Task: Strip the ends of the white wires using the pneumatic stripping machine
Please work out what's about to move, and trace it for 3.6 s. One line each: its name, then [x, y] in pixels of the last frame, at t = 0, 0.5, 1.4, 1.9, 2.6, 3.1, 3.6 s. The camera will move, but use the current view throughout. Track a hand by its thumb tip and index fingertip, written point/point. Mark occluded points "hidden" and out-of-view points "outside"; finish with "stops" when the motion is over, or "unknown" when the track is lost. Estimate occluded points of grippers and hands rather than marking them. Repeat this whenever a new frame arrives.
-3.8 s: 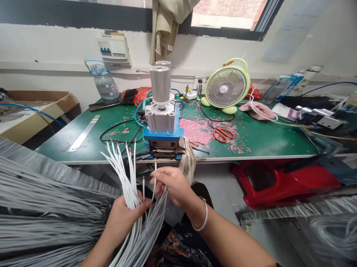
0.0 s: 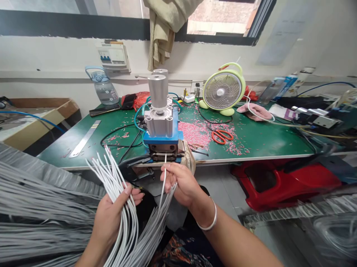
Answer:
bundle of unstripped white wires: [124, 204] [127, 201] [122, 197] [136, 198] [125, 198] [137, 201] [121, 197]
bundle of stripped white wires: [157, 221] [158, 222] [158, 218] [161, 215] [164, 211] [163, 212] [160, 208]
left hand: [132, 188]/[130, 186] [138, 190]/[135, 188] [131, 180]/[128, 177] [151, 195]/[145, 184] [140, 186]/[134, 181] [155, 204]/[149, 198] [133, 184]/[127, 177]
right hand: [166, 163]/[162, 170] [165, 170]/[162, 179] [168, 160]/[162, 164] [161, 168]/[159, 175] [168, 168]/[163, 176] [159, 173]/[157, 177] [164, 157]/[163, 166]

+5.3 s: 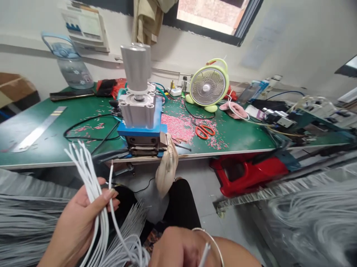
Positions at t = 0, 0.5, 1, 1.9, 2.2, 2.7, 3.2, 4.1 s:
bundle of unstripped white wires: [98, 202] [100, 203] [107, 196] [82, 197] [100, 207] [94, 204] [97, 203] [92, 203]
bundle of stripped white wires: [127, 237] [127, 237] [127, 237] [127, 237] [127, 237] [130, 220] stops
left hand: [117, 193]/[105, 181] [119, 193]/[107, 182] [127, 192]/[114, 190] [88, 175]/[82, 166] [114, 199]/[113, 192] [102, 194]/[105, 184] [114, 196]/[109, 194] [100, 189]/[103, 187]

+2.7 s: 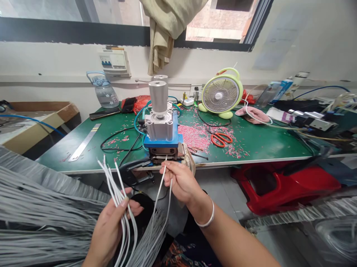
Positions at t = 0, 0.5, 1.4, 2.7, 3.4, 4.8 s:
bundle of unstripped white wires: [123, 209] [126, 208] [122, 208] [131, 206] [122, 200] [124, 197]
bundle of stripped white wires: [155, 226] [153, 227] [153, 225] [156, 224] [158, 223] [159, 218]
left hand: [129, 201]/[130, 192] [139, 203]/[134, 201] [128, 196]/[130, 194] [142, 199]/[137, 202] [133, 185]/[128, 183] [129, 184]/[129, 176]
right hand: [166, 162]/[162, 165] [164, 171]/[161, 176] [166, 164]/[162, 168] [160, 180]/[158, 181] [167, 159]/[163, 164] [168, 169]/[164, 175]

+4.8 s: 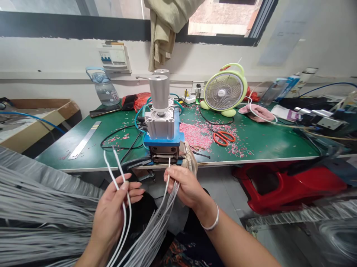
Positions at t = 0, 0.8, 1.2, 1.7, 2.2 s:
bundle of unstripped white wires: [124, 197] [102, 202] [140, 216] [149, 213] [149, 209]
left hand: [128, 183]/[129, 175] [96, 179]/[101, 174] [143, 221]/[146, 221] [148, 222]/[155, 220] [148, 218]/[156, 215]
right hand: [169, 168]/[165, 174] [168, 159]/[164, 162] [159, 186]/[153, 183] [165, 162]/[160, 165] [167, 161]/[164, 165]

